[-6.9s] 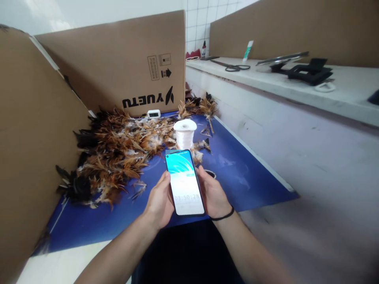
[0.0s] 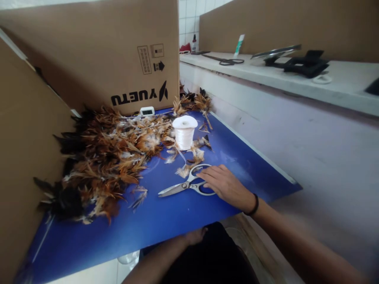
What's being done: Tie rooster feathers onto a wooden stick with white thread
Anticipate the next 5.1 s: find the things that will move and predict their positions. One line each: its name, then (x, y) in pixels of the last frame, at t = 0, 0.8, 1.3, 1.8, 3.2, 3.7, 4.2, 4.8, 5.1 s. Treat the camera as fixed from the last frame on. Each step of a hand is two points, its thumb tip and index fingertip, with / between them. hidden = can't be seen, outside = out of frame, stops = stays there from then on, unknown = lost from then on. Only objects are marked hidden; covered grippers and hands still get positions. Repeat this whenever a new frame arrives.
large silver scissors: (188, 185) (240, 163) (237, 160) stops
left hand: (213, 242)/(216, 235) (203, 185)/(208, 170) (165, 153)/(168, 145) (163, 125)/(163, 129) (124, 175)/(122, 162) (96, 166)/(99, 165) (125, 152)/(126, 151) (120, 146)/(122, 147) (112, 171)/(117, 165)
right hand: (204, 184)/(196, 177) (254, 170)/(252, 165) (197, 157)/(201, 144) (198, 127)/(197, 123) (137, 169)/(130, 164) (147, 155)/(145, 159) (169, 188)/(163, 190) (172, 177)/(169, 181) (172, 175)/(169, 179)

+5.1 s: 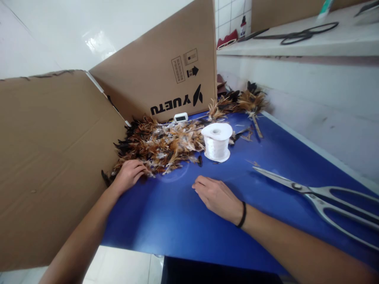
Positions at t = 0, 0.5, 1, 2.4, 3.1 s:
brown rooster feather: hidden hidden hidden (147, 170) (144, 179)
left hand: (145, 173)/(149, 169) (150, 182)/(153, 181) (127, 175)/(129, 168) (150, 185)/(152, 181) (153, 192)/(150, 188)
right hand: (197, 188)/(194, 192) (197, 190)/(196, 195) (197, 191)/(197, 196) (161, 182)/(161, 184) (158, 188)/(157, 191)

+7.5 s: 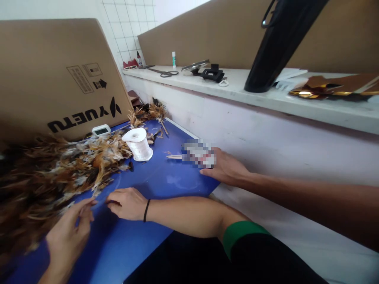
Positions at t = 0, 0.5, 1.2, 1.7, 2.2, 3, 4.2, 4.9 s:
wooden stick with feathers tied on: hidden hidden hidden hidden hidden hidden (65, 140) (38, 143)
left hand: (89, 207)/(91, 198) (102, 207)/(103, 199) (95, 204)/(98, 196) (118, 199)/(125, 185) (114, 174)/(119, 164) (130, 148)/(135, 141) (44, 150)/(57, 145) outside/(30, 143)
right hand: (108, 205)/(105, 206) (112, 202)/(108, 203) (119, 198)/(111, 199) (114, 198)/(108, 200) (117, 194)/(113, 197) (122, 193)/(117, 197) (119, 205)/(116, 211) (120, 171)/(104, 161)

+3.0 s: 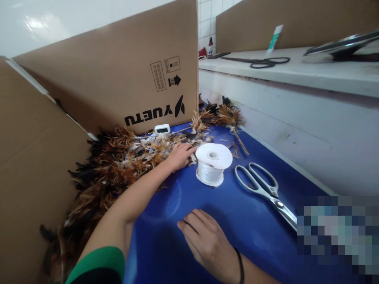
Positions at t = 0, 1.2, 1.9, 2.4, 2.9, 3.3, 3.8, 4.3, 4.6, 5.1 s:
wooden stick with feathers tied on: hidden (136, 138) (126, 155) (120, 204) (128, 199) (118, 207) (120, 234) (132, 234) (134, 233) (124, 230)
left hand: (191, 158)/(198, 150) (121, 145)/(130, 141) (97, 162)/(119, 155) (107, 211)/(113, 191) (153, 224)/(154, 217) (89, 246)/(95, 238) (126, 261)/(134, 254) (141, 268)/(148, 255) (131, 272)/(140, 256) (153, 283)/(164, 282)
right hand: (185, 228)/(179, 230) (180, 242)/(177, 251) (220, 242)/(217, 241) (197, 237)/(194, 242) (190, 242)/(188, 249) (183, 247)/(176, 249) (174, 268)/(161, 253) (200, 272)/(187, 263) (211, 266)/(200, 256) (203, 272)/(195, 275)

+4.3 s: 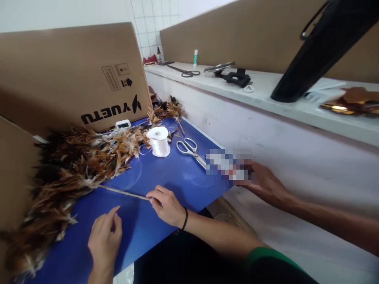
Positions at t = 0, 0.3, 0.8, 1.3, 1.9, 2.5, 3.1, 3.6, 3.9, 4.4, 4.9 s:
wooden stick with feathers tied on: (104, 187) (106, 185) (87, 188) (80, 190) (80, 189) (78, 189) (75, 191) (70, 193) stops
small bunch of brown feathers: hidden hidden hidden hidden hidden hidden hidden (122, 172) (128, 174) (112, 172) (92, 172)
left hand: (115, 217)/(120, 206) (107, 222)/(113, 210) (124, 215)/(132, 211) (148, 194)/(153, 196) (147, 194)/(152, 196) (146, 193)/(151, 194) (145, 193)/(150, 195) (124, 185)/(127, 178) (122, 183)/(125, 170) (109, 179)/(115, 178) (97, 178)/(99, 177)
right hand: (154, 199)/(146, 199) (161, 196)/(154, 193) (156, 200)/(151, 202) (136, 160)/(137, 157) (134, 150)/(136, 152) (130, 158)/(129, 153) (112, 171)/(114, 173) (129, 166)/(127, 169) (134, 171)/(132, 174) (138, 165)/(136, 167) (121, 166)/(121, 169)

